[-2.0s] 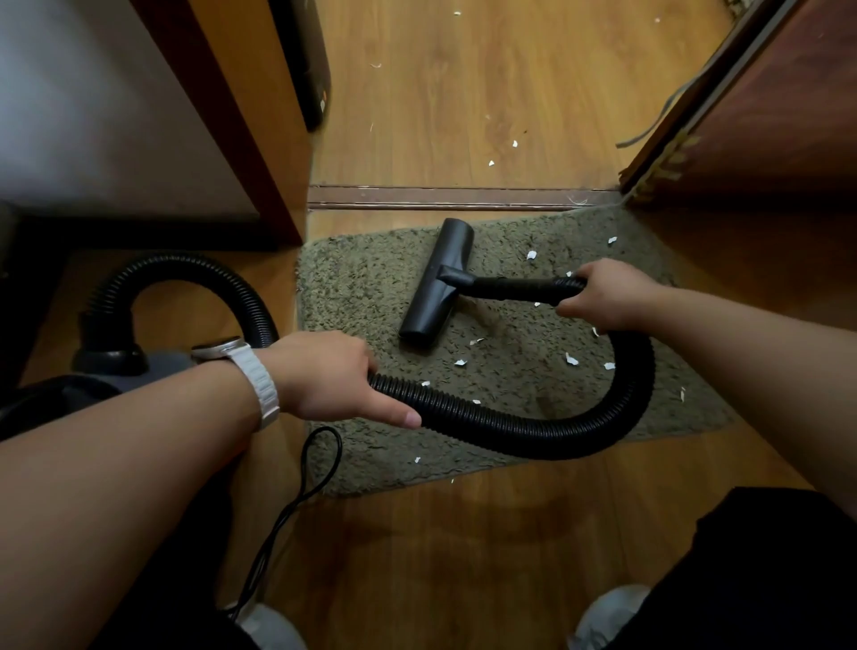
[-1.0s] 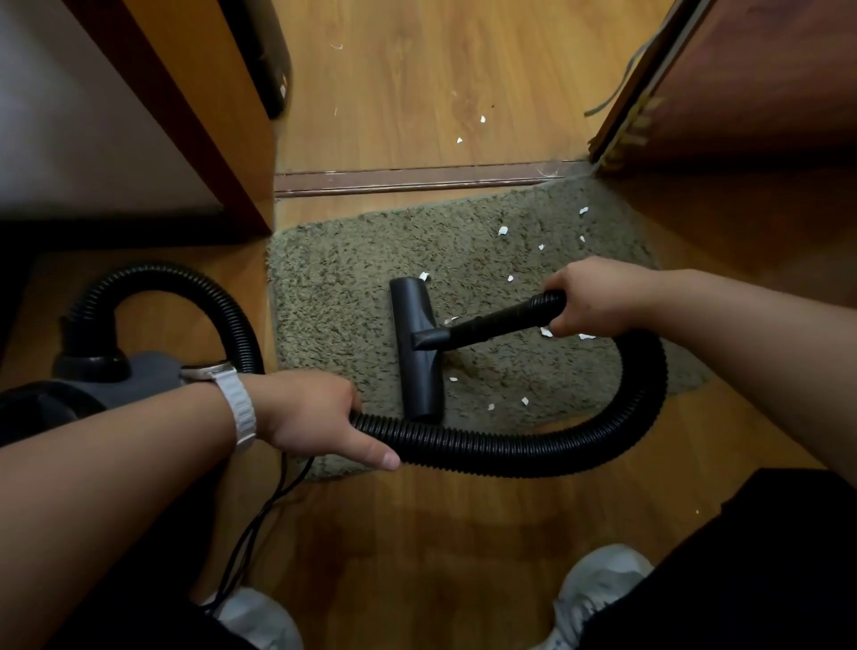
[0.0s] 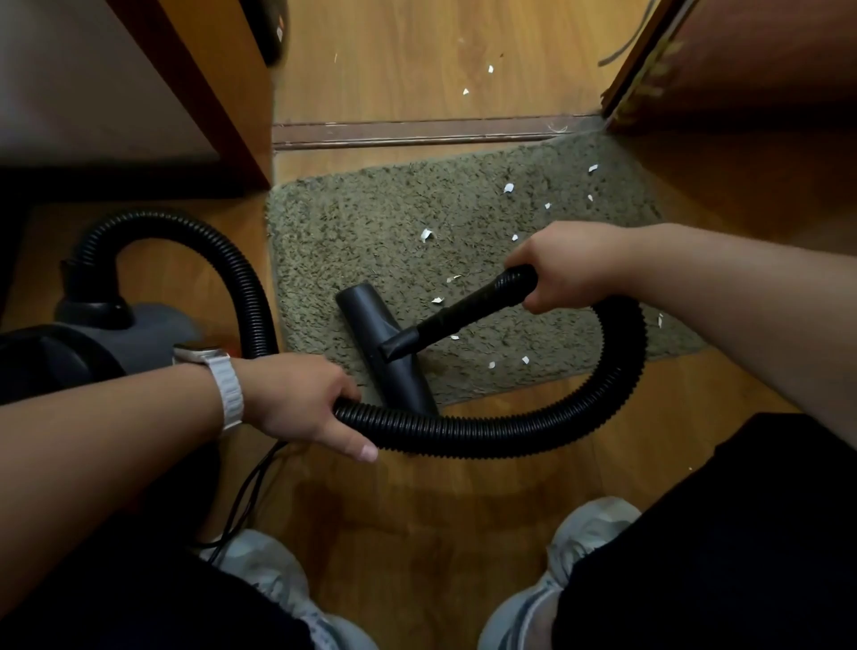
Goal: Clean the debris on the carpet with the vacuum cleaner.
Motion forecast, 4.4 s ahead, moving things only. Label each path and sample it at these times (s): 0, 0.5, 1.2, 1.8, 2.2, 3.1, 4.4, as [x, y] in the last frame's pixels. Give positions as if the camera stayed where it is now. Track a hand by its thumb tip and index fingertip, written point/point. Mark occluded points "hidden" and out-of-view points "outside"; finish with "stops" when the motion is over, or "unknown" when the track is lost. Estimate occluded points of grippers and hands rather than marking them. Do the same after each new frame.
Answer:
black vacuum hose with floor nozzle: [399, 346] [407, 346] [391, 358] [403, 354] [425, 326] [464, 285] [469, 208]
left hand: [380, 451]/[338, 426] [381, 453]/[343, 432] [387, 457]/[347, 430] [384, 449]/[340, 424] [400, 444]/[356, 418] [434, 408]/[390, 391] [433, 379]/[384, 363]
right hand: [526, 301]/[516, 292] [525, 303]/[518, 294] [514, 311]/[504, 302] [527, 309]/[516, 299] [545, 285]/[538, 275] [583, 269]/[581, 260] [572, 235]/[586, 227]

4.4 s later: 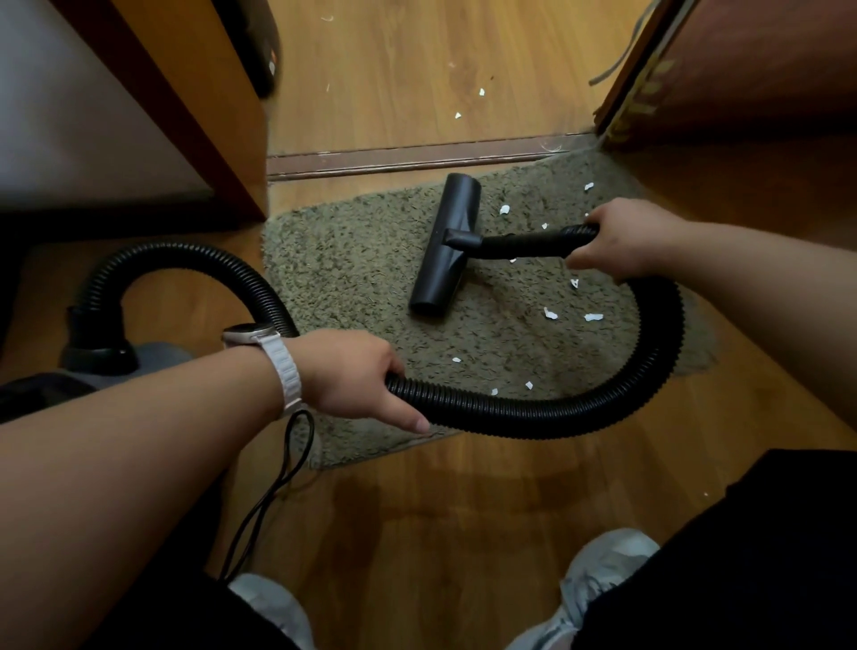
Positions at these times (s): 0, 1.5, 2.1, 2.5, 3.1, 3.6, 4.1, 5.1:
black vacuum hose with floor nozzle: [463, 241] [462, 330] [474, 340] [494, 342] [570, 365] [531, 369] [569, 368] [464, 345]
left hand: [432, 422]/[382, 403] [444, 419]/[392, 376] [478, 449]/[427, 397] [459, 440]/[422, 389] [531, 459]/[474, 407] [523, 452]/[472, 398] [525, 463]/[469, 411] [483, 477]/[440, 422]
right hand: [570, 262]/[584, 253] [589, 327]/[598, 315] [607, 338]/[616, 329] [644, 373]/[648, 363] [715, 408]/[717, 395] [667, 401]/[677, 392] [709, 394]/[713, 383] [570, 351]/[594, 342]

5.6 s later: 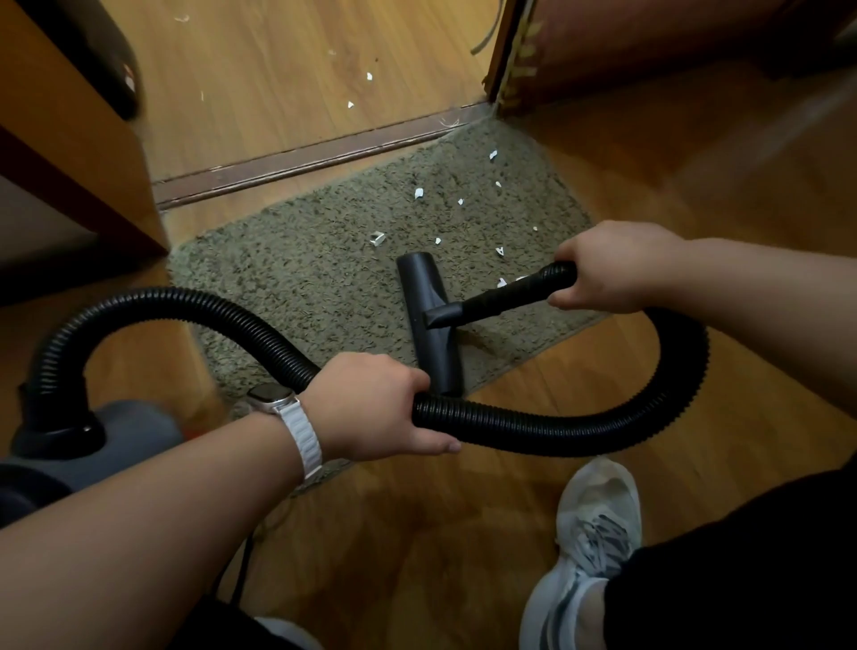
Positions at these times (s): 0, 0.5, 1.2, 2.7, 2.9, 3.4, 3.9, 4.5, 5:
black vacuum hose with floor nozzle: [443, 315] [406, 288] [366, 228] [425, 211] [443, 197] [410, 203] [415, 200] [404, 211] [435, 195]
left hand: [458, 440]/[402, 404] [429, 391]/[368, 371] [399, 375]/[336, 361] [434, 363]/[373, 350] [437, 360]/[373, 347] [420, 369]/[358, 356] [428, 354]/[366, 343] [428, 348]/[369, 336] [469, 307]/[418, 300]
right hand: [548, 291]/[566, 282] [509, 262]/[525, 252] [452, 226]/[479, 218] [517, 215]/[535, 209] [527, 210]/[549, 209] [492, 217]/[519, 222] [509, 212]/[524, 206] [502, 218]/[515, 212] [539, 198]/[542, 178]

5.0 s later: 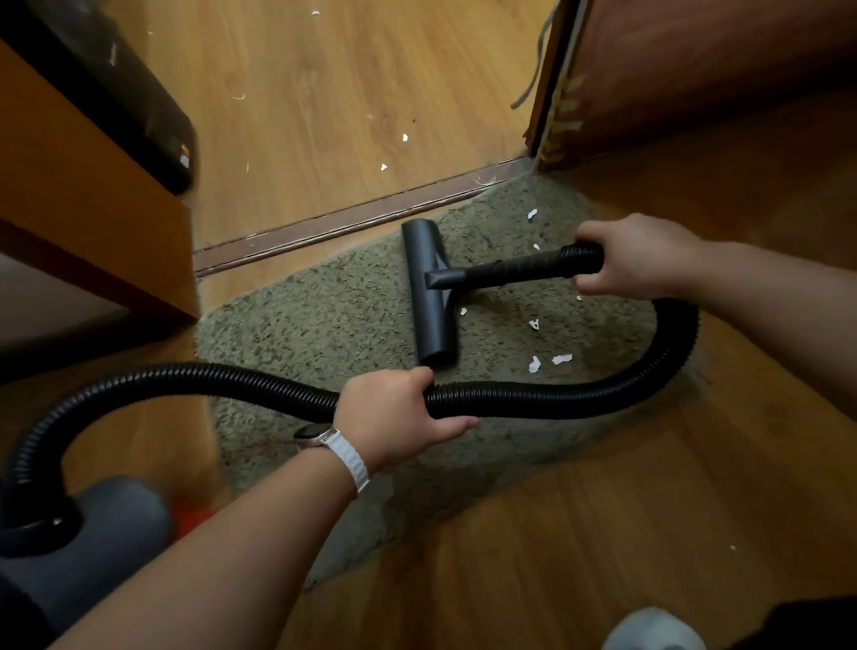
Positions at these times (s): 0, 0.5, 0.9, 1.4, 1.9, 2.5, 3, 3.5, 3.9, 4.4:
black vacuum hose with floor nozzle: [446, 279] [471, 260] [494, 233] [474, 275] [523, 255] [510, 265] [492, 301] [553, 289] [549, 319] [579, 307]
left hand: [477, 415]/[420, 400] [498, 412]/[440, 396] [519, 395]/[463, 384] [522, 410]/[465, 392] [539, 409]/[475, 393] [535, 424]/[469, 408] [535, 421]/[473, 401] [571, 419]/[504, 401] [574, 433]/[511, 412] [594, 436]/[523, 415]
right hand: [573, 279]/[578, 255] [605, 253]/[597, 234] [624, 241]/[617, 215] [612, 260]/[603, 246] [651, 254]/[647, 241] [637, 260]/[633, 247] [631, 280]/[619, 266] [716, 270]/[701, 252] [709, 305]/[695, 290] [752, 301]/[738, 281]

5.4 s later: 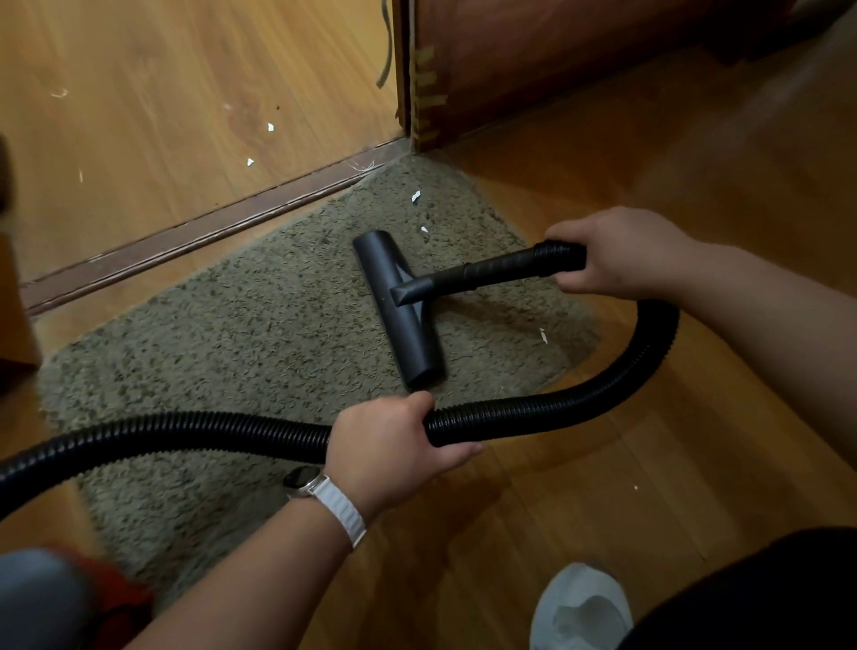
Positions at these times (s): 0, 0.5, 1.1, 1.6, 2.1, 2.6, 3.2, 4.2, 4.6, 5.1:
black vacuum hose with floor nozzle: [414, 291] [433, 311] [438, 319] [496, 304] [574, 318] [578, 326] [540, 315] [491, 240] [428, 288] [429, 208]
left hand: [483, 440]/[419, 426] [483, 452]/[422, 433] [489, 451]/[430, 433] [517, 452]/[455, 431] [546, 467]/[485, 439] [539, 478]/[480, 441] [528, 486]/[469, 448] [501, 450]/[440, 429] [483, 457]/[421, 434] [480, 416]/[417, 412]
right hand: [554, 273]/[545, 255] [578, 278]/[568, 268] [585, 286]/[572, 273] [654, 297]/[642, 275] [753, 355]/[750, 326] [742, 367]/[740, 341] [694, 346]/[691, 325] [620, 267]/[623, 250] [566, 293]/[559, 282] [553, 206]/[556, 197]

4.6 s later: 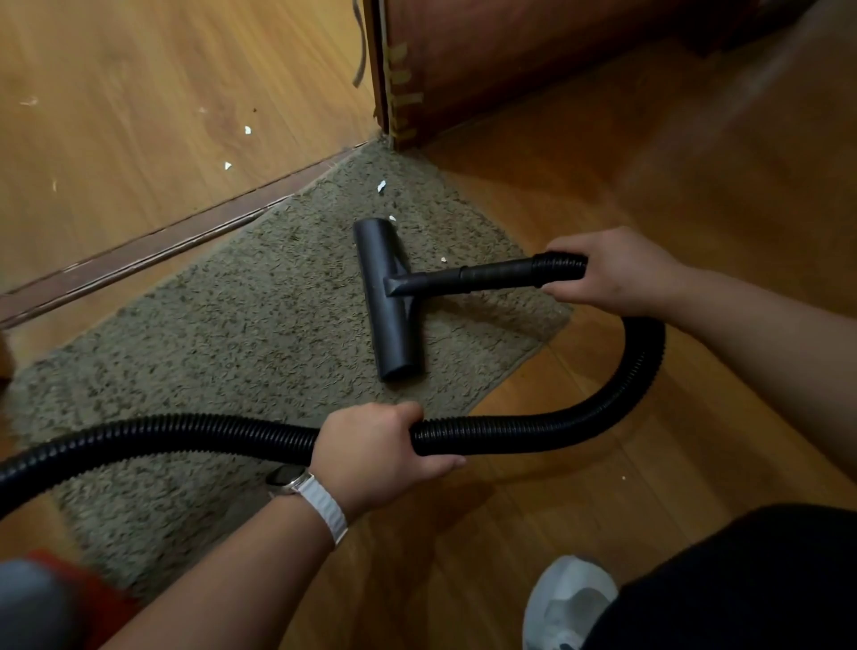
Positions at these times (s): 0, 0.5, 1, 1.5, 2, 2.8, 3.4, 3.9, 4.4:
black vacuum hose with floor nozzle: [407, 285] [404, 205] [387, 189] [354, 202] [400, 199] [375, 186] [345, 199] [386, 190] [360, 211]
left hand: [467, 454]/[405, 433] [463, 412]/[400, 411] [453, 389]/[395, 394] [424, 391]/[365, 396] [429, 384]/[371, 385] [427, 386]/[365, 388] [424, 395]/[363, 399] [428, 386]/[370, 387] [428, 404]/[370, 403]
right hand: [546, 286]/[538, 275] [530, 200]/[532, 190] [497, 174]/[504, 163] [472, 189]/[476, 180] [515, 187]/[522, 179] [495, 176]/[498, 168] [456, 189]/[461, 182] [490, 170]/[498, 152] [463, 180]/[472, 163]

